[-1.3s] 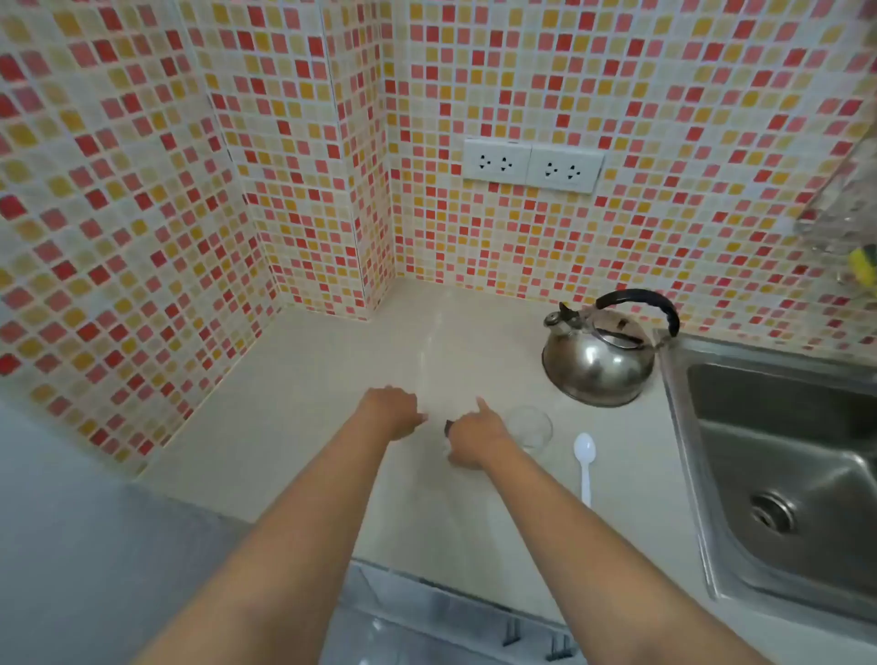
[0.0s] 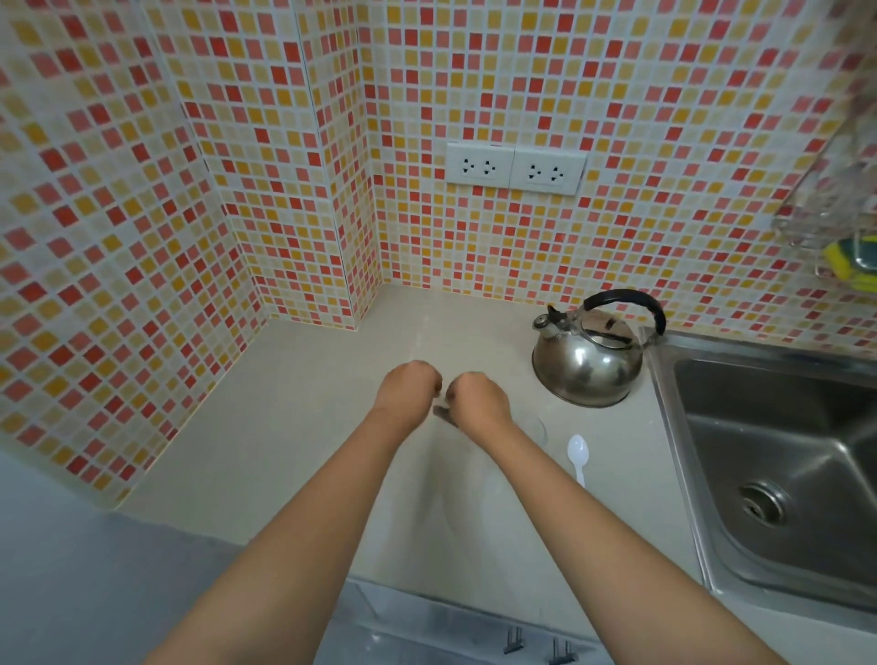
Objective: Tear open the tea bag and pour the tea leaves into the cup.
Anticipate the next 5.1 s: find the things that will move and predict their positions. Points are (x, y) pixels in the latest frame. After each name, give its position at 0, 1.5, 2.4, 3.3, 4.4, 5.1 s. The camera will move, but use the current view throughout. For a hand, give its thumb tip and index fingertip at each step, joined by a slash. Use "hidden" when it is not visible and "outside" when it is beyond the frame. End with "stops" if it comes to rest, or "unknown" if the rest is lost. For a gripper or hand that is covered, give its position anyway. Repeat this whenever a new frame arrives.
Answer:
small clear plastic tea bag: (443, 409) (541, 421) (523, 420) (534, 404) (542, 386) (530, 380)
left hand: (426, 389)/(432, 389) (558, 392)/(554, 411) (529, 402)/(530, 399) (535, 390)/(529, 388) (557, 414)/(550, 367) (550, 392)/(546, 355)
right hand: (441, 405)/(455, 406) (559, 404)/(552, 412) (550, 407)/(541, 416) (558, 403)/(547, 409) (564, 378)/(558, 385) (550, 376)/(544, 384)

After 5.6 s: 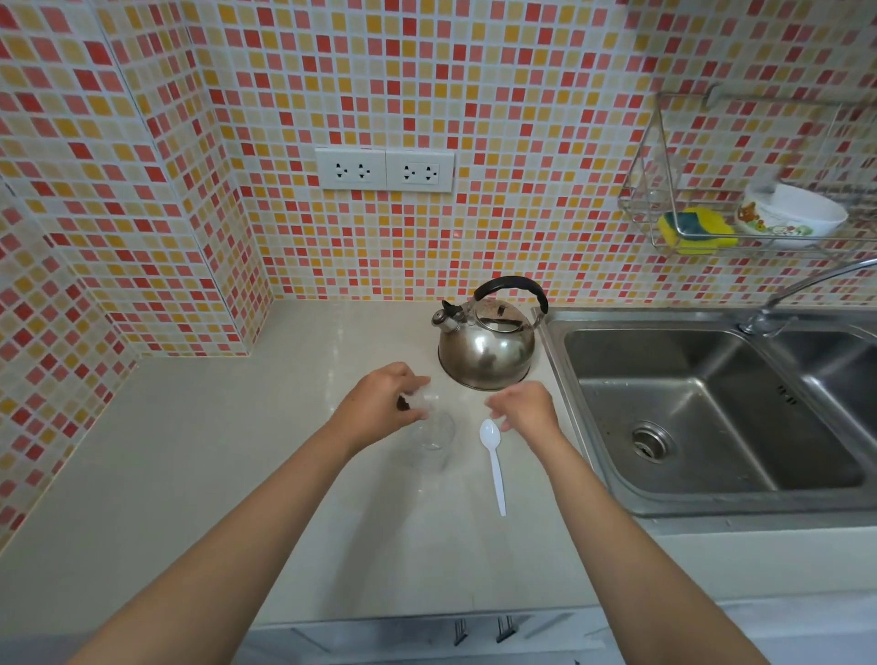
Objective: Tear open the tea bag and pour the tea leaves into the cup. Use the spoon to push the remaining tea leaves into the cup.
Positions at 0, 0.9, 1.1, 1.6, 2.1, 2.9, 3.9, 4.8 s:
small clear plastic tea bag: (417, 400) (409, 401) (415, 395) (421, 421) (430, 425) (434, 429) (431, 427) (431, 423)
white plastic spoon: (495, 463) (498, 393) (482, 401) (470, 424) (476, 433) (477, 440) (471, 429) (473, 430)
left hand: (428, 410)/(429, 376) (419, 409)/(421, 379) (422, 404)/(427, 373) (413, 425)/(410, 422) (424, 423)/(423, 419) (420, 412)/(424, 413) (417, 411)/(422, 406) (414, 417)/(417, 407)
right hand: (487, 401)/(493, 410) (517, 412)/(506, 401) (502, 409)/(496, 396) (488, 430)/(479, 419) (497, 440)/(483, 432) (490, 456)/(484, 447) (504, 433)/(488, 437) (494, 434)/(478, 425)

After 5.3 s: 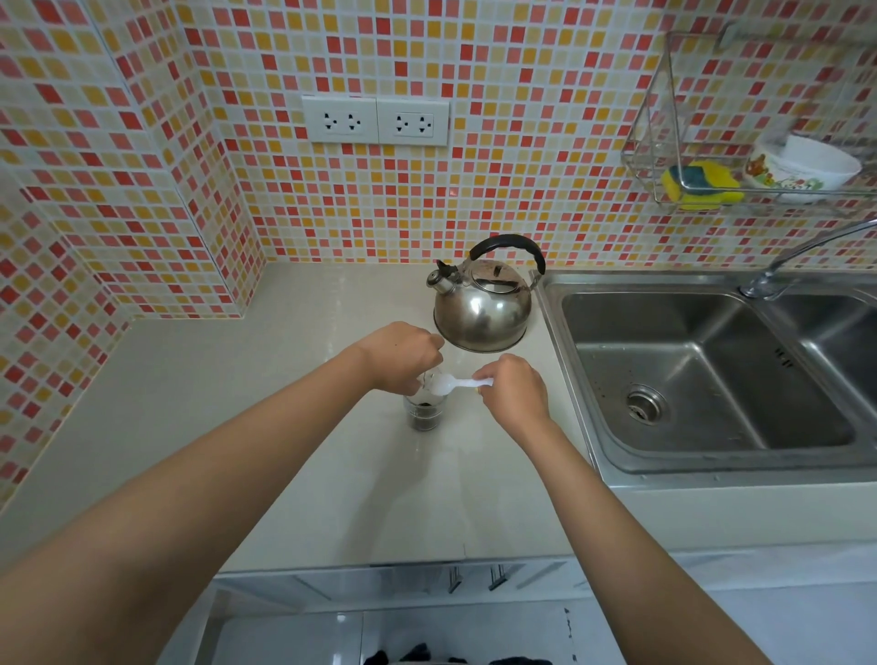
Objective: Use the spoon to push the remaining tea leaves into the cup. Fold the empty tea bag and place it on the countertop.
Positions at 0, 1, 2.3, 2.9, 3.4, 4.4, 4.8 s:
white plastic spoon: (465, 383) (481, 383) (496, 439) stops
left hand: (411, 373)/(415, 366) (409, 373)/(404, 361) (422, 378)/(432, 342) (409, 358)/(414, 350) (418, 365)/(420, 365) (413, 363)/(411, 366) (418, 363)/(418, 365)
right hand: (495, 386)/(477, 382) (499, 389)/(490, 396) (450, 354)/(446, 378) (442, 377)/(434, 361) (433, 362)/(434, 363) stops

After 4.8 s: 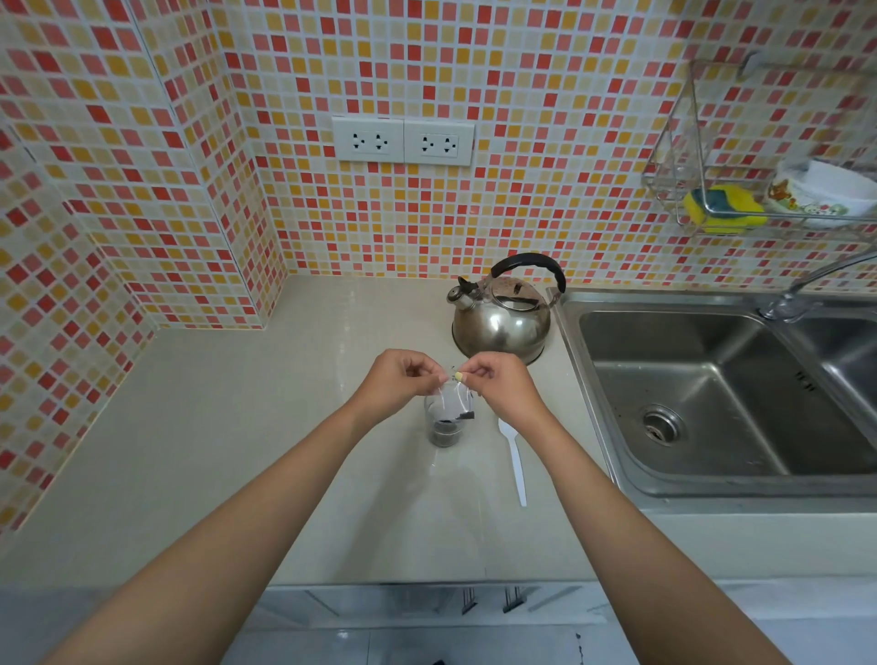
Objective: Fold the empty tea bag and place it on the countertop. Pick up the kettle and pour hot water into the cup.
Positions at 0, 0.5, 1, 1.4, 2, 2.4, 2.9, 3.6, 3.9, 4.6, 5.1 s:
small clear plastic tea bag: (451, 400) (447, 402) (441, 391) (371, 403) (362, 436) (366, 439) (375, 441) stops
steel kettle with black handle: (502, 319) (502, 319) (502, 319) (502, 319) (502, 319) (502, 319) (502, 319) (502, 319) (504, 319) (533, 301) (560, 379)
left hand: (442, 379)/(443, 381) (441, 383)/(446, 382) (420, 397)/(420, 392) (350, 400)/(353, 395) (341, 440)/(346, 431) (351, 438)/(350, 427) (395, 363)/(392, 359) (464, 282)/(460, 270) (463, 285)/(462, 290) (477, 264)/(478, 260) (478, 343)/(476, 327)
right hand: (460, 377)/(458, 377) (455, 381)/(454, 382) (456, 379)/(457, 375) (400, 411)/(394, 423) (394, 444)/(392, 443) (400, 442)/(398, 436) (420, 384)/(432, 367) (526, 275)/(540, 246) (523, 274)/(511, 261) (536, 242)/(526, 219) (530, 309)/(512, 289)

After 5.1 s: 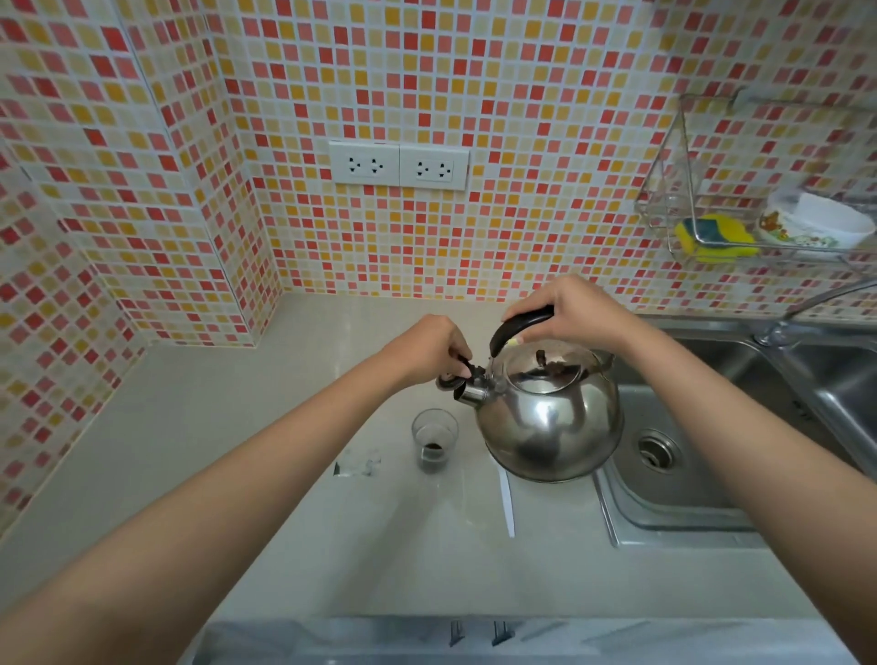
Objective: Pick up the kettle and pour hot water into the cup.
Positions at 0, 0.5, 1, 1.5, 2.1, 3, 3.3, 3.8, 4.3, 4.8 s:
steel kettle with black handle: (548, 409) (544, 424) (540, 422) (545, 421) (549, 423) (547, 427) (542, 424) (535, 369) (515, 351) (505, 350)
left hand: (466, 371)/(465, 353) (452, 398)/(453, 381) (447, 401)/(447, 385) (451, 403)/(451, 386) (455, 403)/(456, 387) (454, 401)/(455, 385) (452, 395)/(454, 379) (468, 324)/(468, 308) (468, 311)/(466, 313) (461, 316)/(461, 317)
right hand: (518, 339)/(500, 318) (486, 366)/(472, 346) (473, 370)/(460, 354) (476, 370)/(463, 353) (481, 370)/(467, 354) (488, 371)/(472, 355) (504, 369)/(486, 354) (539, 295)/(534, 289) (539, 300)/(524, 284) (532, 305)/(515, 290)

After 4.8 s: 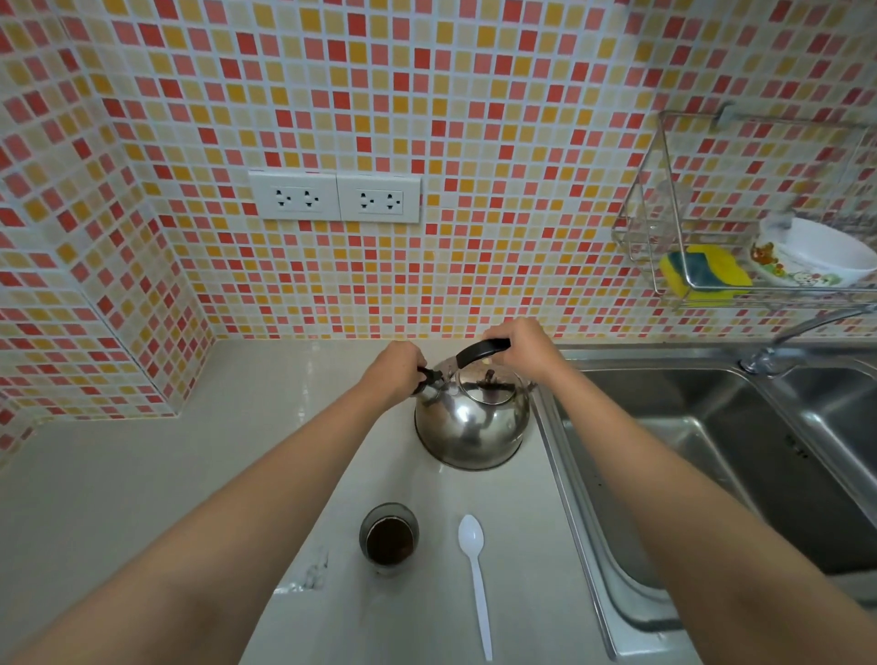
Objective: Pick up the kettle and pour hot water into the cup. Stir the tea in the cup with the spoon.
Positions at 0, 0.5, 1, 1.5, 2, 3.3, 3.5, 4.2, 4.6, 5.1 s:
white plastic spoon: (478, 580) (478, 580) (478, 580) (480, 568) (496, 494) (397, 514) (397, 516) (411, 513) (417, 493) (405, 511)
left hand: (420, 376)/(421, 374) (421, 375)/(416, 354) (360, 511)/(359, 456) (387, 589)/(382, 511) (391, 591)/(385, 512) (385, 589)/(394, 524) (385, 592)/(395, 528) stops
right hand: (502, 360)/(482, 342) (499, 358)/(480, 342) (512, 404)/(523, 366) (473, 630)/(490, 630) (514, 520)/(509, 520) (394, 522)/(390, 533) (391, 527)/(392, 546) (413, 516)/(407, 531) (426, 492)/(417, 499) (404, 520)/(399, 541)

